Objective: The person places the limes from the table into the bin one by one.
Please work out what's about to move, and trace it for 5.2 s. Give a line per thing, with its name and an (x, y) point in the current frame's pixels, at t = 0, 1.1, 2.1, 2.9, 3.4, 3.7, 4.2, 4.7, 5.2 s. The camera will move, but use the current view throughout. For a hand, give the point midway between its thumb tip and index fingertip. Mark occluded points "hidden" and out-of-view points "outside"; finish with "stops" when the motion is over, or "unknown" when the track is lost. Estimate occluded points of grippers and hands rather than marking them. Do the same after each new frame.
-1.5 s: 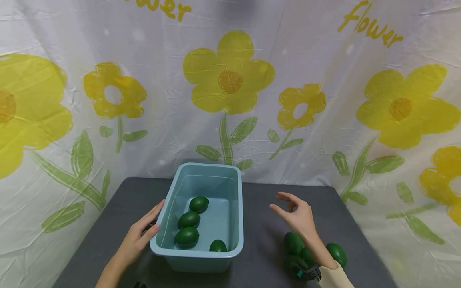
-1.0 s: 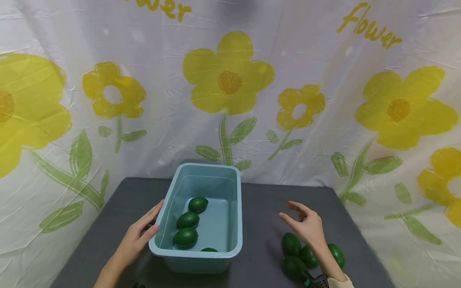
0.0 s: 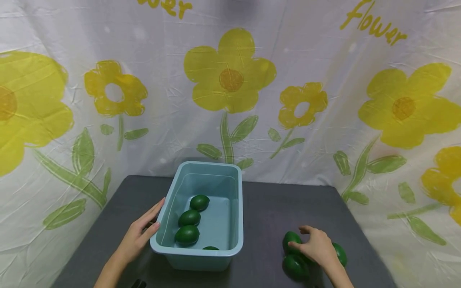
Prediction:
green lime: (292, 242) (290, 242) (286, 221) (283, 209) (272, 202) (268, 200) (261, 193) (252, 192) (241, 191)
right hand: (288, 235) (285, 241) (283, 220) (280, 207) (270, 201) (266, 199) (259, 195) (251, 194) (241, 192)

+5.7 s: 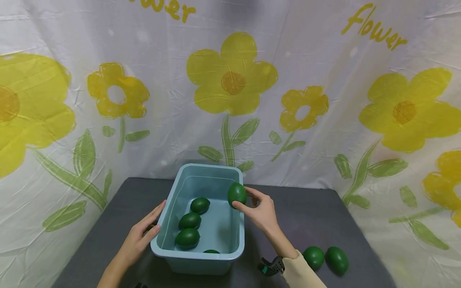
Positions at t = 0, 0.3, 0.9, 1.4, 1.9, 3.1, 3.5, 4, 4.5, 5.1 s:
green lime: (237, 195) (231, 198) (225, 225) stops
green lime: (294, 268) (294, 268) (294, 268) (294, 268) (294, 268) (294, 268) (296, 270) (295, 268) (289, 256) (290, 243)
right hand: (233, 194) (233, 193) (248, 192) (264, 197) (281, 205) (287, 258) (287, 268) (287, 269) (282, 253) (286, 237)

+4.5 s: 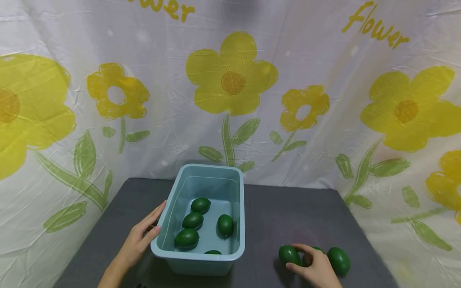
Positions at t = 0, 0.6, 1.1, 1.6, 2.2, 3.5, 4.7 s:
green lime: (290, 257) (290, 244) (287, 239) (283, 232) (269, 219) (247, 200) (211, 238)
right hand: (282, 254) (287, 238) (284, 232) (280, 226) (266, 215) (244, 197) (232, 194)

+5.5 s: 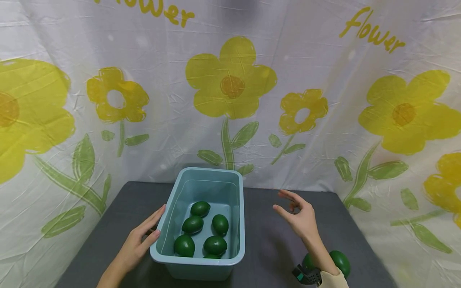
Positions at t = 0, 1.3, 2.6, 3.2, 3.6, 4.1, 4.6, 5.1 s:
green lime: (309, 262) (309, 262) (314, 259) (312, 246) (312, 239) (310, 234) (302, 226) (289, 217)
right hand: (272, 198) (307, 242) (307, 258) (306, 243) (309, 235) (307, 231) (299, 225) (285, 215)

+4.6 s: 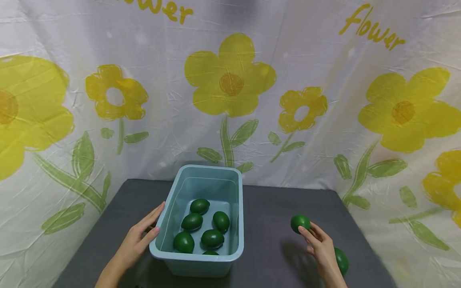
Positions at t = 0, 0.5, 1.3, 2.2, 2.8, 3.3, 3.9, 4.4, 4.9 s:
green lime: (300, 224) (288, 215) (276, 206) (266, 199) (257, 195) (246, 195) (236, 196) (212, 225) (212, 225)
right hand: (298, 222) (284, 213) (272, 206) (263, 199) (252, 195) (243, 196) (232, 195) (232, 194) (252, 196)

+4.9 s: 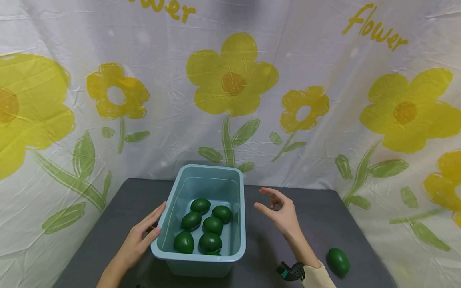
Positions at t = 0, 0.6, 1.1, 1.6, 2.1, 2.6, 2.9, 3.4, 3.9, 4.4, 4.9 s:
green lime: (338, 262) (338, 262) (338, 262) (338, 262) (334, 258) (333, 256) (327, 252) (319, 242) (311, 236) (306, 230) (298, 222)
right hand: (253, 196) (296, 202) (312, 218) (325, 239) (328, 256) (328, 257) (320, 253) (312, 240) (308, 230) (304, 223) (294, 216)

